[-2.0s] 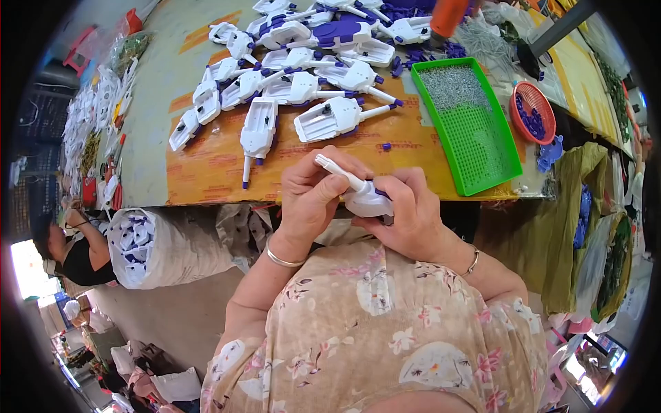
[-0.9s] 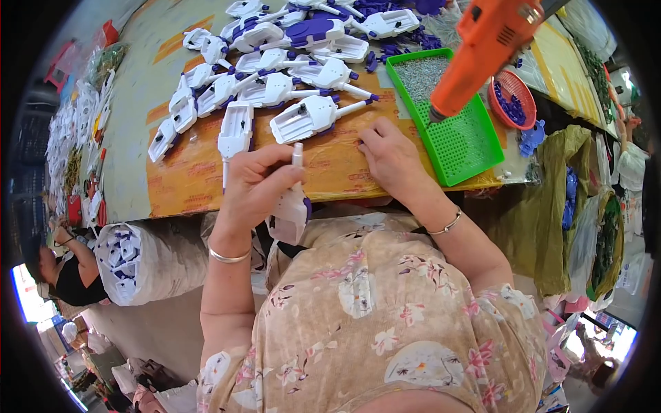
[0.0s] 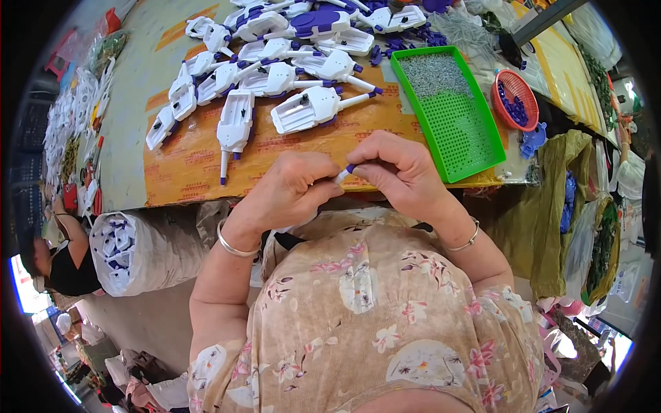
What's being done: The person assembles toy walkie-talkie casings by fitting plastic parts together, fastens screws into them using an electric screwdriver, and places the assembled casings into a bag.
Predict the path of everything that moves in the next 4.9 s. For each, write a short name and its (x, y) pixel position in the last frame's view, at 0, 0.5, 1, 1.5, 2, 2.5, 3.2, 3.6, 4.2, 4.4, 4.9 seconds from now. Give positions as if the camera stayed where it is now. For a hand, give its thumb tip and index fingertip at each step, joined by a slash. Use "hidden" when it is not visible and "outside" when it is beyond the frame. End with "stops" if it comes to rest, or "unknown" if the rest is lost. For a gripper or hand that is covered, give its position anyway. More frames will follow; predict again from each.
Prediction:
white and purple walkie-talkie casing: (306, 213) (304, 217) (302, 222) (300, 226) (339, 208) (348, 217) (297, 228) (301, 233) (304, 209) (303, 211) hidden
small purple antenna cap: (350, 168) (357, 169) (357, 167) (358, 165) (377, 194) (371, 190) (362, 186) hidden hidden hidden hidden
left hand: (338, 192)/(328, 184) (344, 189)/(340, 181) (340, 183)/(343, 176) (346, 191)/(341, 187) (347, 216)/(335, 208) (341, 228)/(328, 223) (335, 212)/(322, 207) (346, 206)/(344, 210) (298, 188)/(324, 176) (306, 193)/(327, 183) (365, 193)/(362, 175)
right hand: (361, 170)/(354, 164) (365, 172)/(364, 167) (353, 178)/(358, 180) (365, 160)/(357, 161) (380, 203)/(385, 192) (371, 218)/(388, 228) (383, 164)/(376, 190) (364, 175)/(353, 177) (382, 170)/(369, 172) (382, 172)/(370, 173) (374, 167)/(365, 171)

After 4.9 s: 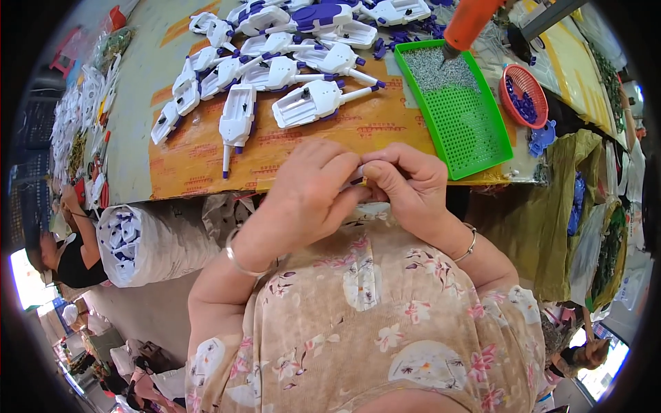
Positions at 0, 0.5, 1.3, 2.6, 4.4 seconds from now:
white and purple walkie-talkie casing: hidden hidden (345, 177) (340, 166) (338, 156)
small purple antenna cap: hidden (384, 173) (338, 127) (265, 153) (265, 142)
left hand: (363, 189)/(360, 171) (374, 187)/(370, 179) (348, 147)/(347, 138) (332, 184)/(334, 140) (308, 158)/(312, 155)
right hand: (372, 163)/(363, 166) (384, 182)/(394, 175) (395, 158)/(392, 140) (374, 178)/(364, 149) (484, 67)/(527, 47)

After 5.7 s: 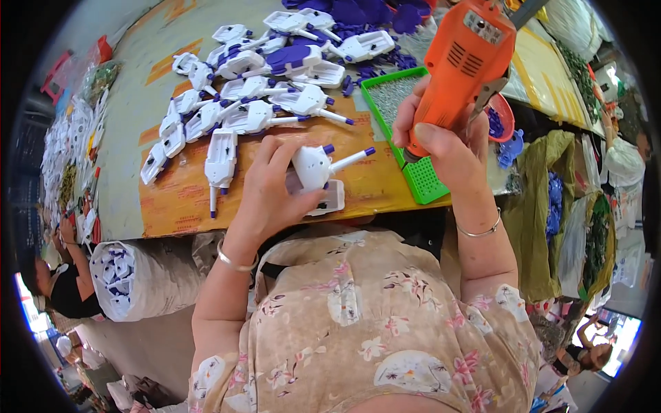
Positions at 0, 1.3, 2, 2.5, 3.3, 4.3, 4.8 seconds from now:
white and purple walkie-talkie casing: (318, 196) (272, 157) stops
orange electric screwdriver: (463, 70) (512, 125) (512, 130) (521, 127) (438, 133) (421, 128) (449, 119)
white and purple walkie-talkie casing: (306, 169) (344, 180) (347, 183) stops
left hand: (316, 193)/(306, 147) (350, 198)/(341, 159) (347, 204)/(349, 162) (348, 204)/(351, 163) (354, 203)/(359, 164) (354, 201)/(360, 166) (352, 203)/(355, 162)
right hand: (424, 134)/(409, 87) (472, 126)/(475, 128) (475, 128)/(477, 130) (477, 129)/(481, 129) (359, 168)/(379, 139) (359, 172)/(380, 127) (383, 162)/(392, 129)

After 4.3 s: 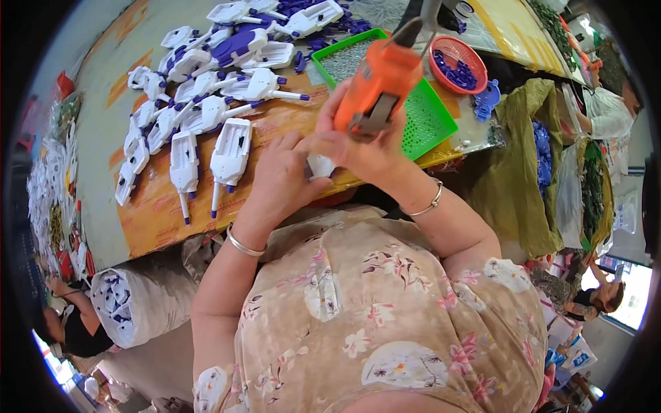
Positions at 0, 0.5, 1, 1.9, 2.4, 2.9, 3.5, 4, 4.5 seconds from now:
white and purple walkie-talkie casing: (231, 151) (231, 151) (231, 151) (231, 151) (231, 151) (236, 135) (172, 274) hidden hidden
orange electric screwdriver: (378, 91) (402, 74) (444, 96) (453, 122) (440, 120) (422, 121) (419, 107) (393, 110) (407, 106)
white and purple walkie-talkie casing: (315, 165) (315, 162) (308, 168) (302, 173) (292, 182) (256, 174) (175, 300) hidden hidden
left hand: (324, 181)/(323, 143) (323, 183)/(318, 139) (320, 185)/(309, 143) (302, 150)/(302, 143) (291, 174)/(285, 156) (266, 161)/(242, 150) (166, 301)/(170, 266) (194, 263)/(190, 263) (203, 148)/(173, 133)
right hand: (313, 150)/(330, 98) (329, 133)/(340, 97) (345, 164)/(371, 119) (377, 182)/(393, 132) (375, 175)/(388, 113) (364, 174)/(374, 124) (396, 139)/(386, 91) (368, 140)/(361, 92) (344, 149)/(366, 103)

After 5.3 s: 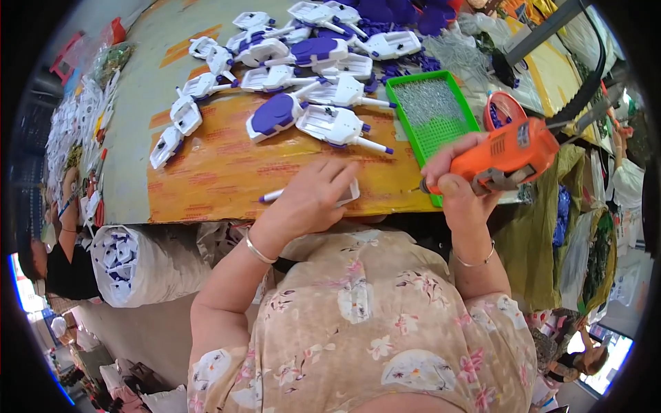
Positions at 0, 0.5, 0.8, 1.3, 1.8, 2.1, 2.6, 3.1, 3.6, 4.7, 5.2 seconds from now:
orange electric screwdriver: (499, 158) (508, 142) (464, 124) (446, 116) (438, 119) (450, 124) (489, 143) (494, 153) (486, 154) (447, 124) (434, 122)
white and purple walkie-talkie casing: (328, 190) (361, 183) (375, 186) stops
left hand: (339, 201)/(355, 161) (347, 208)/(351, 162) (360, 211)/(368, 167) (362, 210)/(369, 169) (364, 211)/(369, 171) (362, 213)/(370, 170) (370, 197)/(374, 177) (372, 198)/(368, 191) (374, 199)/(371, 193) (367, 206)/(371, 174) (367, 206)/(372, 174)
right hand: (443, 168)/(459, 144) (445, 153)/(457, 136) (397, 158)/(418, 121) (384, 142)/(396, 127) (384, 139)/(394, 130) (392, 146)/(405, 140) (415, 176)/(424, 141) (422, 198)/(427, 147) (412, 195)/(419, 146) (386, 149)/(398, 129) (379, 149)/(395, 130)

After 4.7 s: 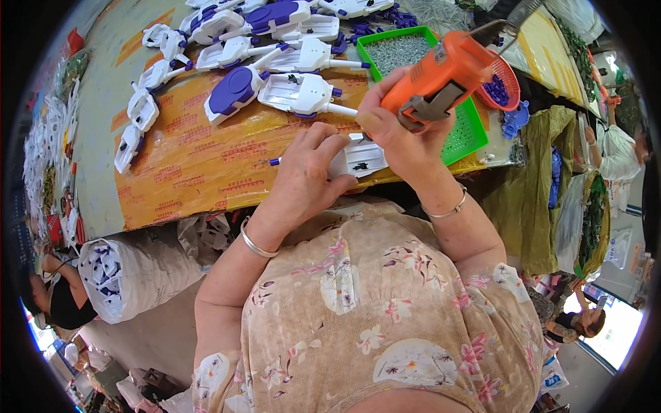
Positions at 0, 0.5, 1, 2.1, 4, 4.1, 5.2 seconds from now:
orange electric screwdriver: (436, 83) (419, 81) (530, 96) (550, 117) (463, 103) (478, 105) (517, 133)
white and purple walkie-talkie casing: (355, 156) (353, 157) (350, 145) (359, 143) (353, 145) (353, 145) (338, 154)
left hand: (347, 179)/(348, 143) (348, 179)/(350, 144) (340, 167)/(334, 130) (342, 168)/(350, 128) (348, 171)/(357, 149) (346, 174)/(352, 151) (335, 174)/(349, 133)
right hand: (364, 115)/(376, 90) (355, 116)/(373, 92) (492, 90)/(493, 87) (512, 106)/(504, 98) (392, 130)/(403, 110) (408, 130)/(416, 106) (460, 135)/(479, 122)

